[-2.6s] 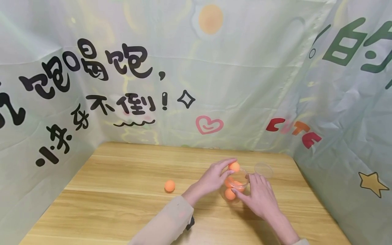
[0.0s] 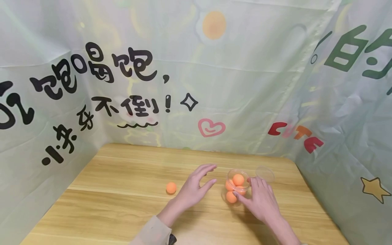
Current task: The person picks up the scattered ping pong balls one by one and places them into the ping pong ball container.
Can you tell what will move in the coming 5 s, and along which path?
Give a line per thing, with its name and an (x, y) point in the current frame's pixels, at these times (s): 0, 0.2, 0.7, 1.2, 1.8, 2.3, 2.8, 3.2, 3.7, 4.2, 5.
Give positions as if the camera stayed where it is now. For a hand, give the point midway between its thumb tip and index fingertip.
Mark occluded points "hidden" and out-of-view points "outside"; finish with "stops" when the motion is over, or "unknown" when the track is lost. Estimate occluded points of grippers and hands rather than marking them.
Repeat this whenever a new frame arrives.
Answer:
orange ping pong ball: (171, 188) (171, 188) (171, 188) (171, 188) (171, 188) (171, 188) (172, 187) (172, 187) (172, 187) (177, 184) (185, 178)
left hand: (220, 174) (215, 175) (201, 175) (189, 176) (180, 180) (178, 185) (177, 187) (177, 189) (178, 188) (182, 184) (190, 179)

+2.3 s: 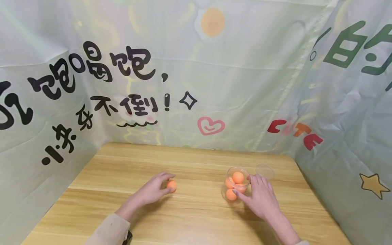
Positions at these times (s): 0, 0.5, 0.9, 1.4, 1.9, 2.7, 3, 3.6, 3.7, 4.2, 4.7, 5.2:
orange ping pong ball: (171, 186) (172, 185) (171, 186) (172, 186) (177, 183) (184, 177) (190, 174) (199, 170) (200, 169) (207, 168) (216, 165) (224, 164)
left hand: (178, 183) (177, 185) (177, 187) (178, 187) (182, 183) (189, 178) (195, 175) (204, 171) (205, 170) (212, 168) (220, 166) (229, 165)

